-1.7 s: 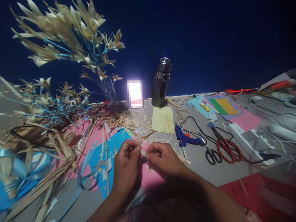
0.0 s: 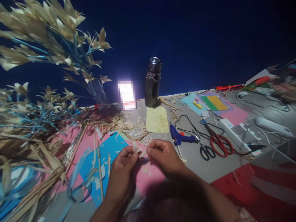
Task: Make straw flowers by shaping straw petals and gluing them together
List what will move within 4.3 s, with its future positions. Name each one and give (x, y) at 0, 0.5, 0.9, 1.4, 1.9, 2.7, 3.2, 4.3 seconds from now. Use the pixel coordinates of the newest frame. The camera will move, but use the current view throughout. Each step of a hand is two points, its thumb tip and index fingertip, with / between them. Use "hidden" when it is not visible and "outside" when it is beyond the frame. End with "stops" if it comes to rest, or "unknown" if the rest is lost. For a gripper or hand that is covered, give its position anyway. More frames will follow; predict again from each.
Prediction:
small straw petal: (138, 152) (143, 153) (139, 137) (146, 133) (146, 134) stops
blue hot glue gun: (178, 136) (178, 136) (176, 136) (187, 136) (171, 153) (171, 154) (167, 156) (174, 147)
left hand: (141, 153)/(135, 154) (142, 149)/(134, 149) (142, 137)/(132, 137) (149, 131)/(141, 132) unknown
right hand: (147, 153)/(149, 157) (156, 149)/(156, 153) (190, 142)/(181, 132) (190, 143)/(185, 135) (177, 159)/(171, 161) (175, 164)/(171, 160) (175, 166)/(170, 160) (180, 154)/(175, 146)

